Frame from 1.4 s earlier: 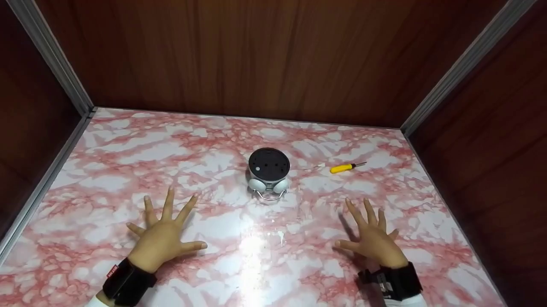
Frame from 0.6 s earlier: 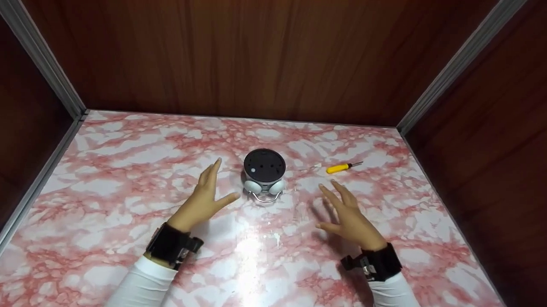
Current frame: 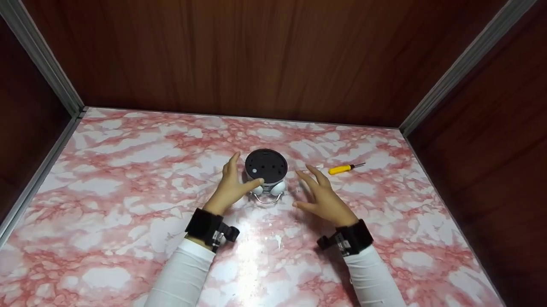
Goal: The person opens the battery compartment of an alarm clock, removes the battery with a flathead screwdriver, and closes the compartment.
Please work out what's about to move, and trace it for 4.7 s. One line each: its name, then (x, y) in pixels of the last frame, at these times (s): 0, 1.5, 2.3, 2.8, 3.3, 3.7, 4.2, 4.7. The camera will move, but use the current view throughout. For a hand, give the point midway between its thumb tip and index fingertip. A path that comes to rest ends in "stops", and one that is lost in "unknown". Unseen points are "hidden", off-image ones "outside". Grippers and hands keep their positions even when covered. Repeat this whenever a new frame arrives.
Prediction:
right hand: (299, 185) (267, 153) stops

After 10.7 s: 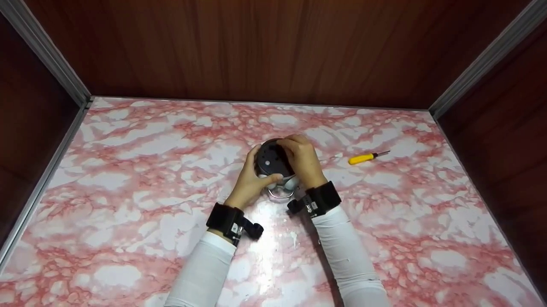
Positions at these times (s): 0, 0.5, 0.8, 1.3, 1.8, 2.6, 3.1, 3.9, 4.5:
black battery cover: (277, 143) (279, 142) (288, 141) (306, 135) (326, 132) (339, 132) (341, 135) (343, 142) (343, 144)
right hand: (284, 141) (288, 138) (296, 134) (314, 128) (333, 124) (348, 126) (350, 130) (352, 140) (347, 142)

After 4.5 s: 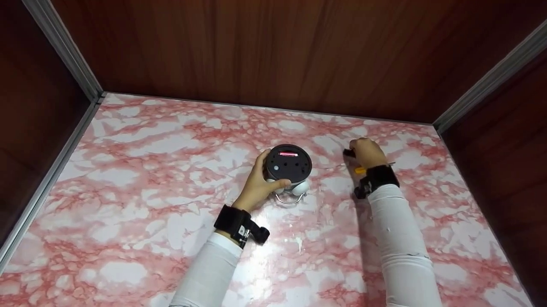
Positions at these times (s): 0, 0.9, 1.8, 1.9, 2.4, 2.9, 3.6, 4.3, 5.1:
right hand: (353, 152) (352, 150) (366, 150) (365, 151) (360, 168) (358, 170) (360, 171) (361, 167) (366, 162)

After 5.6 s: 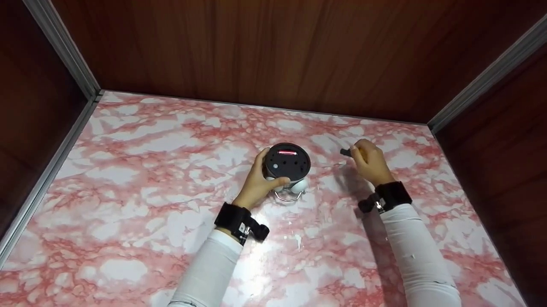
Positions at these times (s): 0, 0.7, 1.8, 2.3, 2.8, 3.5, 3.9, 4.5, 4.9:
yellow-handled screwdriver: (362, 153) hidden (330, 143) (322, 141) (317, 140) (304, 140) (304, 139) (315, 139) (321, 142)
right hand: (357, 148) (364, 137) (356, 129) (346, 127) (336, 126) (314, 118) (315, 112) (335, 117) (346, 125)

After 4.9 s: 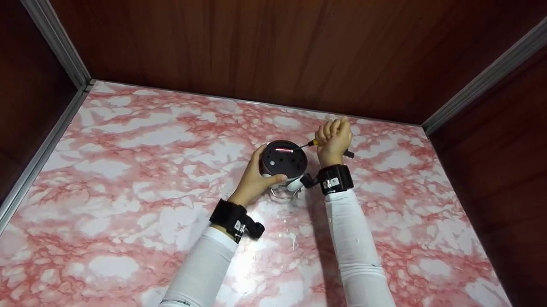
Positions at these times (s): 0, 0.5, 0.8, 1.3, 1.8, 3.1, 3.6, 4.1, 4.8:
yellow-handled screwdriver: (319, 141) (322, 148) (321, 150) (321, 150) (322, 148) (323, 149) stops
right hand: (344, 124) (352, 138) (353, 143) (352, 142) (354, 141) stops

